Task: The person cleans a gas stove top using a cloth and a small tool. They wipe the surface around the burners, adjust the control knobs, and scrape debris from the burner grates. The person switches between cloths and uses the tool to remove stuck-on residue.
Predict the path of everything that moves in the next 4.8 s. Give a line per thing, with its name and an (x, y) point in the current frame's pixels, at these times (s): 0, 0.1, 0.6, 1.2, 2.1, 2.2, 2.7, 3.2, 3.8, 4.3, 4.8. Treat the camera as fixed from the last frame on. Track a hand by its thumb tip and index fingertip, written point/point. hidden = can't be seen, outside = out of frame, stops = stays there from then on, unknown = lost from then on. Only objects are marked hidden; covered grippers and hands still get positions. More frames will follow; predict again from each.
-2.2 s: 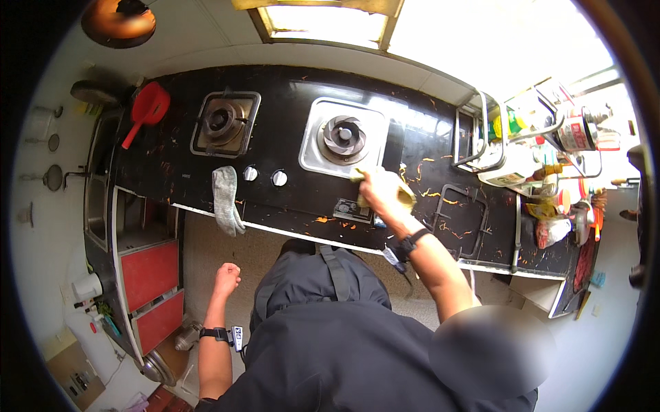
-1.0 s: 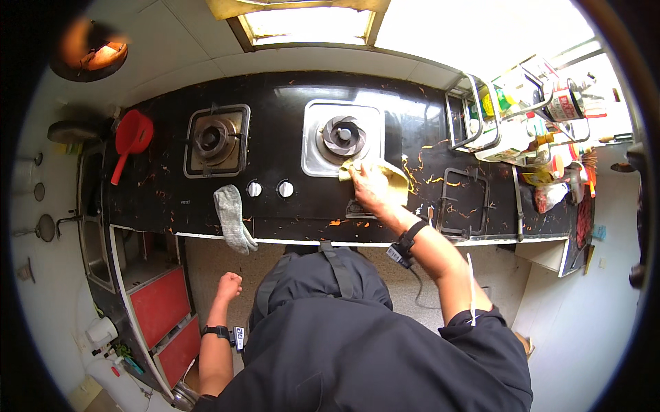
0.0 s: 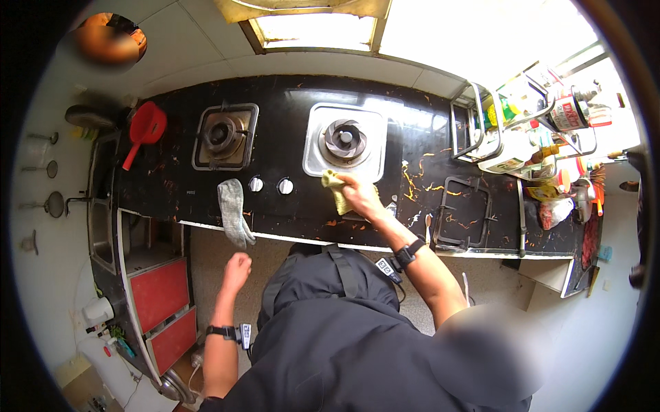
yellow cleaning cloth: (343, 191) (344, 190) (352, 208) (318, 202) (322, 207) (325, 202) (334, 183) (346, 179) (346, 178) (351, 179) (301, 164)
pale toothbrush: (428, 231) (428, 231) (428, 231) (428, 231) (428, 231) (428, 231) (428, 231) (428, 231) (412, 241) (429, 246) (448, 251)
left hand: (249, 260)/(249, 260) (263, 242)/(260, 238) (328, 204)/(331, 203) (309, 197)/(307, 194) (313, 205)/(303, 202) (323, 195)/(313, 191) (347, 185)/(346, 173) (362, 181)/(358, 168) (364, 180)/(362, 162) (373, 180)/(368, 165) (317, 171)/(313, 159)
right hand: (346, 189)/(337, 177) (351, 189)/(341, 178) (369, 193)/(358, 191) (398, 228)/(395, 227) (482, 215)/(484, 208) (491, 211)/(488, 209) (489, 220)/(489, 224) (481, 233)/(478, 235) (411, 249)/(416, 250) (428, 256)/(432, 254) (447, 258)/(451, 256)

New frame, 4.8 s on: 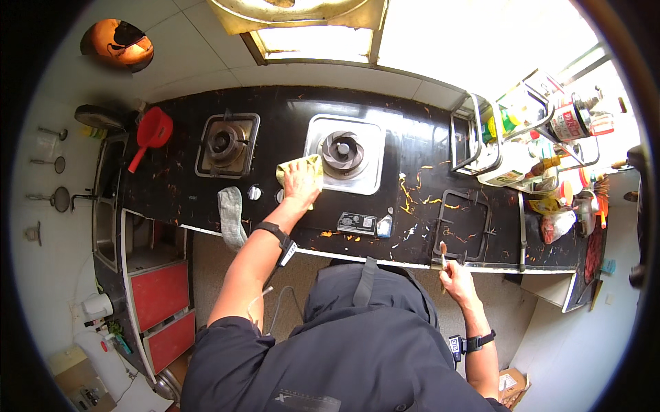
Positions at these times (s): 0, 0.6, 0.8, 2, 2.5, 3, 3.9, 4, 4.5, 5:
yellow cleaning cloth: (300, 174) (312, 190) (316, 195) (297, 142) (294, 147) (294, 151) (296, 169) (296, 165) (291, 150) (302, 168)
pale toothbrush: (443, 265) (456, 263) (453, 262) (468, 288) (466, 287) (466, 284) (463, 257) (463, 258) (453, 287) (433, 323)
left hand: (315, 182)/(312, 170) (327, 192)/(324, 179) (332, 194)/(330, 179) (313, 145)/(312, 135) (308, 149)/(309, 143) (312, 151)/(309, 145) (310, 183)/(321, 174) (305, 182)/(318, 174) (308, 163)/(317, 152) (310, 176)/(318, 172)
right hand: (443, 272)/(447, 270) (453, 272)/(457, 272) (452, 270)/(456, 270) (464, 296)/(467, 297) (462, 295)/(465, 295) (461, 290)/(464, 290) (462, 266)/(464, 266) (461, 268)/(464, 268) (449, 292)/(454, 290) (423, 323)/(426, 322)

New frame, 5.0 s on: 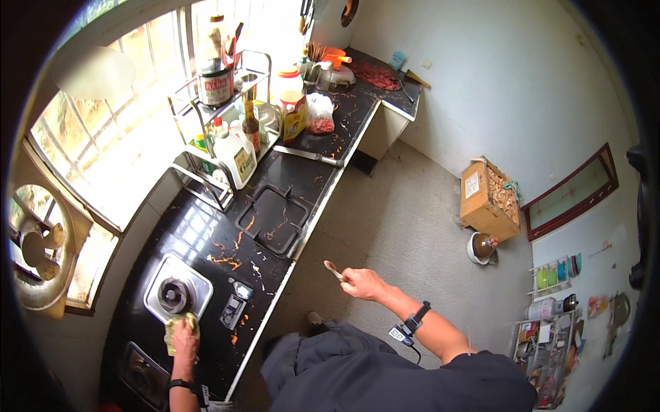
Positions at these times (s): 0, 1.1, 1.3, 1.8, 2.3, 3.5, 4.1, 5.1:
yellow cleaning cloth: (181, 333) (195, 319) (172, 332) (195, 319) (181, 329) (177, 324) (160, 334) (169, 334)
pale toothbrush: (340, 276) (336, 322) (342, 315) (343, 310) (346, 314) (344, 315) (359, 327) (331, 313)
left hand: (191, 330)/(189, 321) (208, 314)/(205, 309) (185, 330)/(185, 324) (206, 315)/(199, 301) (192, 327)/(186, 314) (189, 324)/(190, 314) (168, 332)/(168, 324) (179, 328)/(180, 326)
right hand: (343, 283)/(345, 279) (338, 328)/(341, 325) (342, 322)/(345, 318) (344, 318)/(346, 315) (345, 322)/(348, 320) (344, 323)/(348, 321) (358, 332)/(361, 331) (327, 318)/(331, 317)

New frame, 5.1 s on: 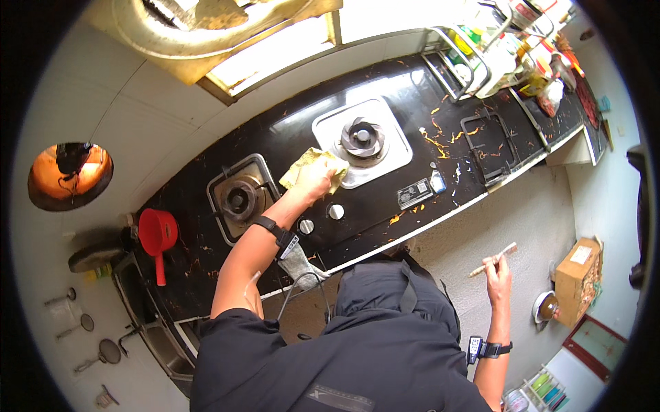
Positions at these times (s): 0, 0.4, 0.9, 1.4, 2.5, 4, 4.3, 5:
yellow cleaning cloth: (313, 171) (296, 184) (299, 186) (305, 184) (305, 183) (302, 182) (299, 183) (294, 186)
pale toothbrush: (494, 260) (383, 181) (357, 188) (352, 168) (355, 163) (376, 172) (398, 166) (399, 146)
left hand: (333, 172)/(333, 170) (341, 185)/(335, 176) (344, 175)/(339, 176) (321, 188)/(312, 180) (319, 187)/(312, 178) (320, 187)/(311, 178) (318, 188)/(308, 179) (312, 191)/(301, 183)
right hand: (488, 261)/(490, 262) (390, 192)/(386, 194) (359, 191)/(359, 197) (353, 177)/(356, 183) (357, 174)/(355, 181) (386, 181)/(388, 188) (405, 167)/(410, 169) (402, 143)/(408, 144)

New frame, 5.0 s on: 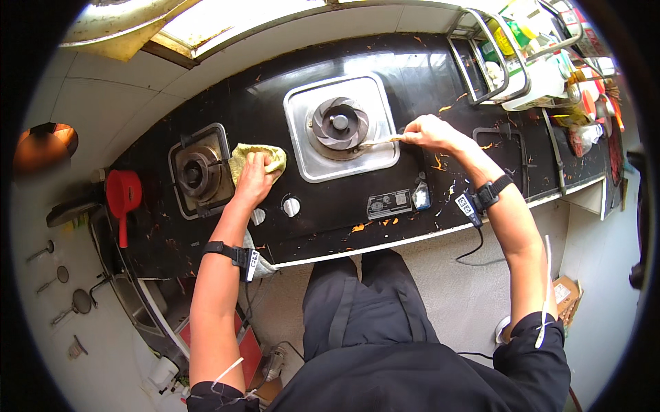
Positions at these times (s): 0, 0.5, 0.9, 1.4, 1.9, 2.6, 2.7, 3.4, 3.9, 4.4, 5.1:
pale toothbrush: (388, 140) (384, 139) (383, 141) (387, 145) (382, 145) (374, 175) (384, 149) (383, 129) (370, 115) (377, 116) (367, 108)
left hand: (277, 171)/(265, 160) (276, 173)/(264, 162) (275, 173)/(263, 163) (274, 172)/(262, 162) (276, 170)/(263, 161) (283, 178)/(258, 155) (285, 177)/(259, 157) (287, 182)/(258, 163) (289, 184)/(259, 164) (293, 183)/(262, 163) (295, 181)/(263, 162)
right hand: (392, 139)/(401, 140) (398, 138)/(403, 137) (397, 140)/(402, 139) (402, 145)/(408, 152) (391, 143)/(400, 143) (385, 181)/(382, 182) (392, 167)/(388, 165) (394, 142)/(384, 135) (377, 123)/(368, 115) (392, 128)/(380, 119) (382, 114)/(371, 111)

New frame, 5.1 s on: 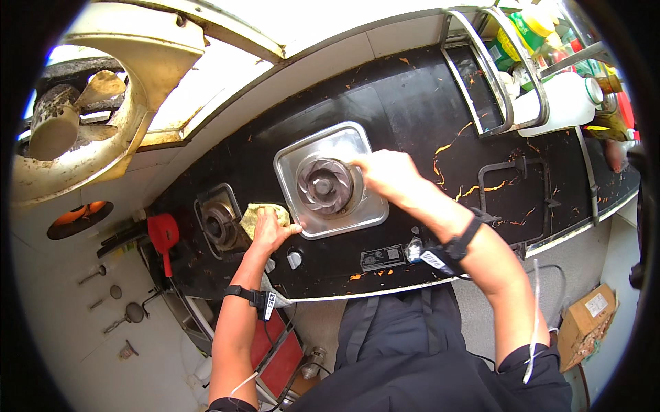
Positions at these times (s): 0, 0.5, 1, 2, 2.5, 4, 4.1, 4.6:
yellow cleaning cloth: (264, 218) (264, 219) (263, 218) (266, 216) (273, 210) (284, 208) stops
pale toothbrush: (352, 163) (358, 168) (374, 188) (386, 191) (361, 235) (317, 220) (309, 200) (316, 195)
left hand: (302, 229)/(274, 211) (302, 229)/(273, 211) (301, 228)/(273, 210) (306, 226)/(277, 205) (312, 219)/(281, 195) (310, 224)/(294, 203) stops
right hand: (367, 168)/(358, 163) (373, 181)/(364, 169) (387, 197)/(380, 187) (397, 192)/(392, 185) (375, 244)/(370, 232) (317, 226)/(323, 216) (310, 217)/(316, 208) (322, 222)/(325, 204)

